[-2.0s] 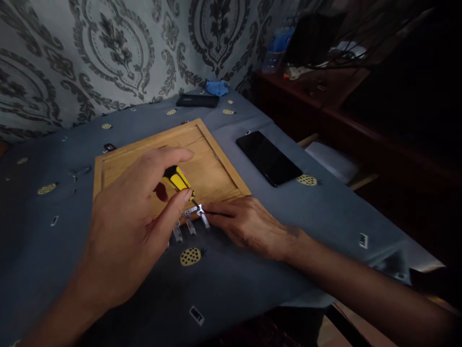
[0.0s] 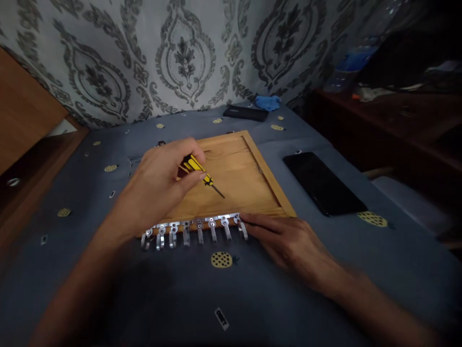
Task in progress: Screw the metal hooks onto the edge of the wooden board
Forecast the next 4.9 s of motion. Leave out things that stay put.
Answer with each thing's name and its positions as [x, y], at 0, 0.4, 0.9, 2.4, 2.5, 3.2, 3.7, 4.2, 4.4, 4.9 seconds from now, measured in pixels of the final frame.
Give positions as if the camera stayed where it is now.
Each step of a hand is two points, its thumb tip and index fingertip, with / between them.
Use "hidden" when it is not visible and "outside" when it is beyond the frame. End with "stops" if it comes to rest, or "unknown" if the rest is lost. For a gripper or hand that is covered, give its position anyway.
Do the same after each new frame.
yellow and black screwdriver: [201, 173] [206, 180] [210, 179] [237, 196] [236, 196] [233, 197] [224, 196] [222, 194] [219, 194] [222, 209]
left hand: [200, 173]/[205, 167] [206, 177]/[210, 172] [212, 178]/[219, 168] [257, 197]/[261, 182] [254, 196]/[259, 180] [251, 196]/[258, 175] [253, 194]/[251, 176] [251, 193]/[242, 174] [245, 195]/[244, 175] [237, 192]/[236, 180]

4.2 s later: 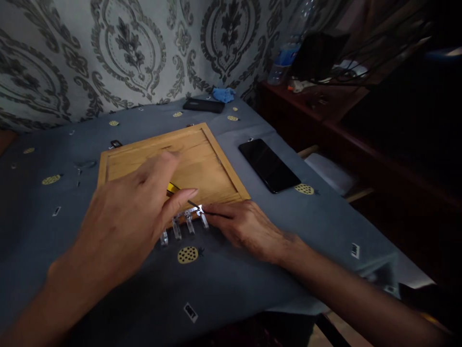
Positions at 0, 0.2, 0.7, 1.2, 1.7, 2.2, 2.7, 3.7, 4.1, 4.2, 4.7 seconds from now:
yellow and black screwdriver: [174, 190] [171, 191] [176, 206] [151, 189] [175, 179] [174, 184] [175, 188] [175, 188] [175, 188] [175, 188] [169, 189]
left hand: [190, 185]/[186, 167] [185, 188]/[188, 168] [180, 187]/[182, 174] [168, 177]/[168, 165] [170, 171]/[175, 174] [170, 186]/[174, 184] [206, 233]/[193, 212] [209, 230]/[196, 212] [208, 229]/[198, 213] [209, 230]/[199, 212] [209, 230]/[201, 209]
right hand: [214, 218]/[202, 219] [215, 217]/[201, 220] [215, 218]/[199, 220] [214, 219]/[203, 222] [216, 217]/[203, 222] [218, 218]/[201, 222] [213, 219]/[200, 221] [214, 220]/[201, 222] [215, 219]/[201, 222] [218, 212]/[201, 216] [173, 190]/[171, 193]

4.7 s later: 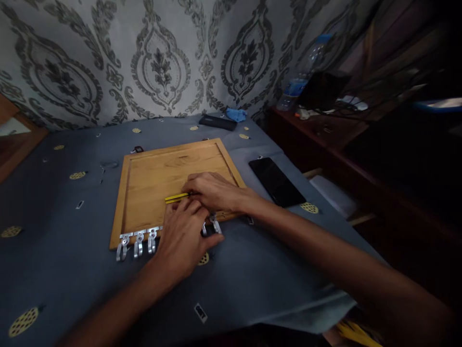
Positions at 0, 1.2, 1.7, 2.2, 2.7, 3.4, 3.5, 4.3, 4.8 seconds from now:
yellow and black screwdriver: [185, 196] [239, 194] [234, 202] [219, 195] [229, 196] [232, 202] [252, 194] [233, 199] [231, 200]
right hand: [190, 196]/[188, 199] [229, 200]/[233, 185] [217, 210]/[228, 201] [208, 203]/[213, 196] [220, 205]/[224, 201] [223, 208]/[234, 205] [240, 194]/[245, 197] [222, 205]/[229, 202] [220, 207]/[228, 208]

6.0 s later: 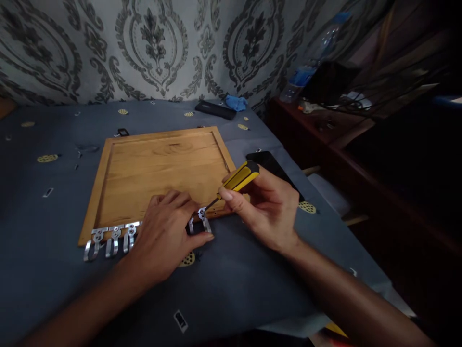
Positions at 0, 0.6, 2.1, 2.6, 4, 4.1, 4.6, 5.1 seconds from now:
left hand: [209, 234]/[202, 215] [209, 232]/[204, 214] [204, 230]/[199, 195] [205, 231]/[198, 197] [205, 231]/[197, 199] [205, 231]/[197, 198] [206, 232]/[198, 198] [205, 231]/[198, 202]
right hand: [218, 189]/[232, 198] [213, 190]/[231, 201] [213, 191]/[232, 203] [214, 194]/[229, 204] [203, 202]/[221, 204] [203, 202]/[222, 205] [213, 190]/[232, 198] [210, 196]/[227, 204]

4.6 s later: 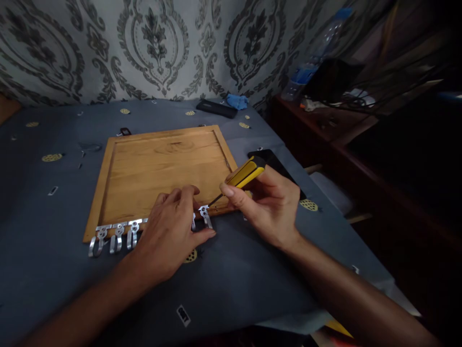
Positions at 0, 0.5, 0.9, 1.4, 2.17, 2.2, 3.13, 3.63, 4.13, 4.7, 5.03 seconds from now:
yellow and black screwdriver: [235, 183] [230, 187] [227, 190] [227, 193] [235, 183] [235, 183] [227, 188] [229, 186] [230, 183] [222, 192] [226, 186]
left hand: [208, 230]/[200, 196] [207, 229]/[200, 200] [207, 228]/[201, 199] [207, 227]/[200, 197] [207, 228]/[200, 199] [207, 229]/[200, 199] [186, 261]/[179, 255] [153, 315]/[152, 330] [170, 309]/[161, 328] [74, 146]/[70, 141] [86, 144]/[80, 137]
right hand: [216, 187]/[234, 195] [212, 192]/[230, 201] [209, 197]/[223, 202] [206, 200]/[217, 204] [217, 183]/[222, 193] [216, 184]/[222, 193] [213, 189]/[215, 198] unknown

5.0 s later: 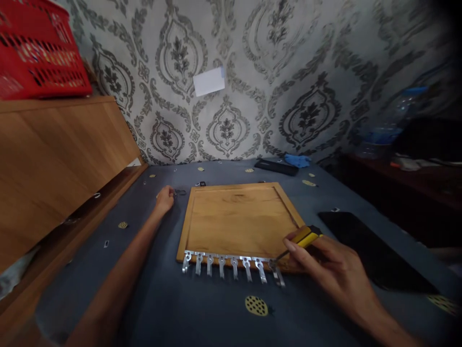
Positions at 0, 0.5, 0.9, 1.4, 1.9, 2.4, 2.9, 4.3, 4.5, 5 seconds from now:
left hand: [179, 190]/[176, 186] [179, 192]/[176, 188] [181, 194]/[179, 189] [178, 196]/[177, 191] [179, 202]/[177, 197] [178, 192]/[175, 186] [180, 192]/[179, 188] outside outside outside

